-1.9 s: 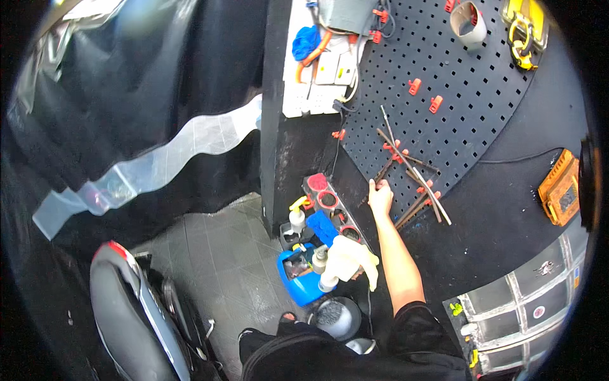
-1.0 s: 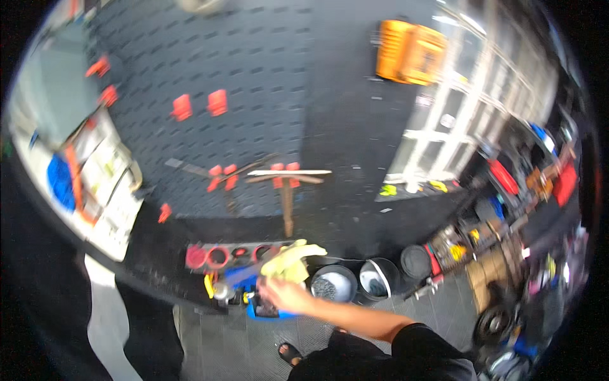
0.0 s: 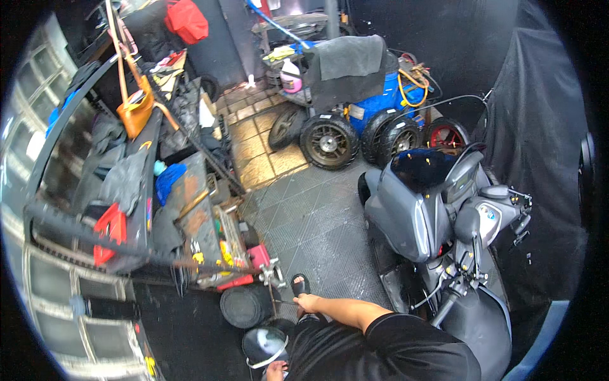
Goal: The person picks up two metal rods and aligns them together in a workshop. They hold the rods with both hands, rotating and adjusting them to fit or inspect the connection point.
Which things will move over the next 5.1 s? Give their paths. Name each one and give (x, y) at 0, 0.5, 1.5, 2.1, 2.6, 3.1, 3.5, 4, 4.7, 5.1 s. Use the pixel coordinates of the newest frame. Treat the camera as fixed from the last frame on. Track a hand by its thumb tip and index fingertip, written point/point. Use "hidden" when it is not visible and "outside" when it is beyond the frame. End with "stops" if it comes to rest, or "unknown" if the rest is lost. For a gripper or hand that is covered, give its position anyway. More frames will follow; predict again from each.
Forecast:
metal T-handle socket wrench: (288, 302) (287, 199) (416, 86) (418, 88) (415, 95) (413, 96) (409, 98) (407, 98) stops
left hand: (282, 360)/(285, 360) (258, 241)/(262, 243) (405, 92)/(406, 99) (410, 74)/(420, 74) (406, 81)/(413, 83) (403, 83)/(409, 85) (398, 84)/(404, 83) (398, 84)/(402, 83) (395, 84)/(398, 87) (393, 82)/(399, 83)
right hand: (296, 309)/(292, 304) (292, 208)/(293, 209) (413, 91)/(413, 91) (417, 100)/(417, 101) (415, 107)/(414, 107) (414, 108)/(413, 109) (409, 111)/(410, 112) (408, 112)/(411, 112) (408, 116)/(412, 117) (407, 116)/(409, 118)

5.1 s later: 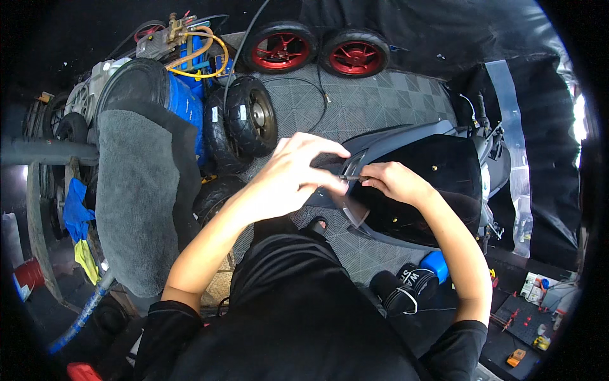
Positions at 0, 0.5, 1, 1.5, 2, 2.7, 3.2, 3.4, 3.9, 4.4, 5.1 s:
metal T-handle socket wrench: (354, 178) (353, 172) (361, 159) (359, 165) (357, 170) (355, 170) (359, 176) (356, 168) stops
left hand: (317, 182)/(333, 177) (320, 172)/(329, 173) (337, 143)/(339, 138) (340, 168)/(343, 142) (324, 153)/(323, 134) (343, 175)/(326, 157) (318, 178)/(359, 148) (325, 154)/(309, 149) (329, 159)/(322, 127) (312, 165)/(320, 171) (305, 145)/(316, 157)
right hand: (366, 183)/(366, 177) (370, 180)/(374, 174) (373, 176)/(380, 169) (374, 179)/(378, 172) (373, 180)/(377, 173) (373, 180)/(377, 174) (372, 181)/(374, 173) (372, 179)/(375, 172) stops

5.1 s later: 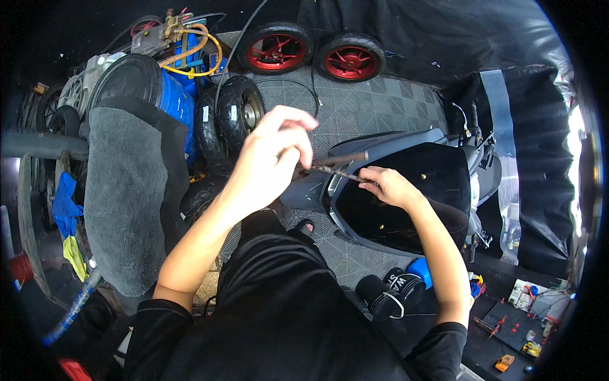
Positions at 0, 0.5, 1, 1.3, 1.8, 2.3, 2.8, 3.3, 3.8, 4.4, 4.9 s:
metal T-handle socket wrench: (343, 174) (356, 176) (347, 172) (349, 172) (347, 171) (359, 181) (354, 175) (354, 179) (354, 169) (341, 183) (339, 177)
left hand: (293, 150)/(304, 163) (320, 162)/(341, 154) (329, 143)/(315, 153) (328, 168)/(350, 160) (325, 152)/(310, 153) (352, 171)/(350, 166) (329, 179)/(335, 178) (341, 162)/(340, 157) (343, 159)/(335, 125) (320, 170)/(342, 179) (263, 145)/(251, 127)
right hand: (363, 186)/(367, 180) (367, 186)/(371, 181) (368, 185)/(370, 181) (369, 183)/(371, 177) (366, 185)/(372, 178) (370, 189)/(370, 183) (367, 187)/(369, 181) (367, 191)/(375, 182) (367, 186)/(373, 181) (355, 194)/(354, 170) (347, 188)/(347, 177)

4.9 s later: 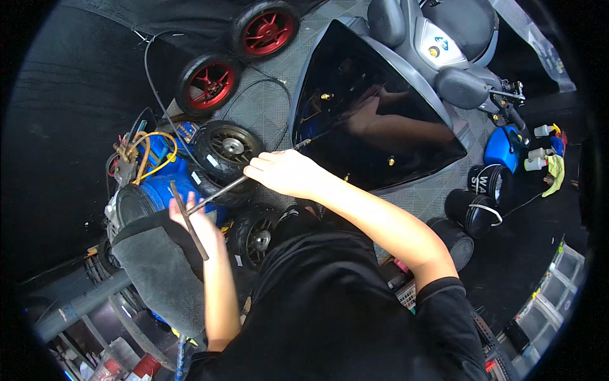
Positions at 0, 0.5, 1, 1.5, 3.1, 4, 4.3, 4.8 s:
metal T-handle socket wrench: (243, 180) (243, 179) (243, 180) (217, 160) (379, 242) (379, 244) (375, 245) (358, 238)
left hand: (196, 195)/(182, 191) (303, 178)/(302, 171) (306, 184)/(308, 180) (302, 177)/(306, 176) (307, 176)/(304, 178) (305, 175)/(306, 174) (306, 171)/(303, 171) (307, 170)/(304, 169)
right hand: (261, 180)/(252, 172) (260, 181)/(252, 172) (254, 181)/(250, 177) (234, 168)/(231, 160) (375, 224)/(382, 224) (374, 222)/(382, 222) (371, 217)/(382, 217) (358, 217)/(370, 203)

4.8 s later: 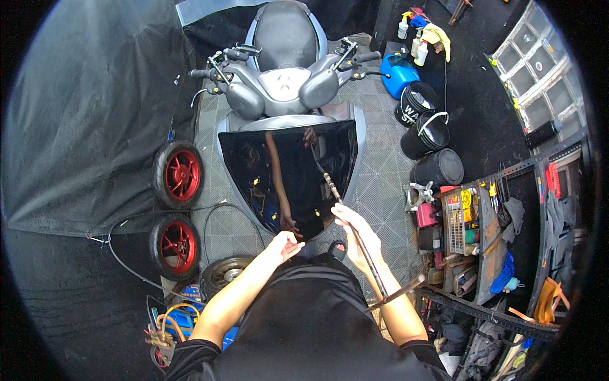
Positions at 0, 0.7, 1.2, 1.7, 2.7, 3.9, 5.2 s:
metal T-handle socket wrench: (356, 234) (361, 232) (369, 222) (368, 226) stops
right hand: (342, 225)/(339, 210) (344, 223)/(342, 206) (350, 212)/(351, 197) (343, 214)/(352, 197) (355, 220)/(354, 207) (353, 217)/(358, 206) (345, 220)/(348, 207)

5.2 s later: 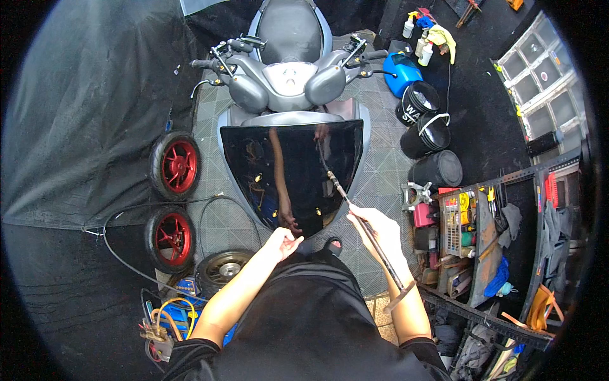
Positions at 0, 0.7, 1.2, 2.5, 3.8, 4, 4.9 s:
metal T-handle socket wrench: (366, 229) (364, 228) (362, 229) (367, 233) (337, 250) (333, 255) (249, 265)
left hand: (292, 235)/(288, 237) (318, 240)/(320, 242) (369, 311)/(351, 319) (363, 224)/(369, 241) (232, 199)/(246, 203) (188, 149)/(197, 147) (234, 139)/(246, 125)
right hand: (349, 221)/(352, 208) (349, 205)/(357, 215) (347, 215)/(357, 204) (385, 289)/(403, 289) (399, 290)/(383, 301) (401, 293)/(383, 304) (233, 318)/(235, 324)

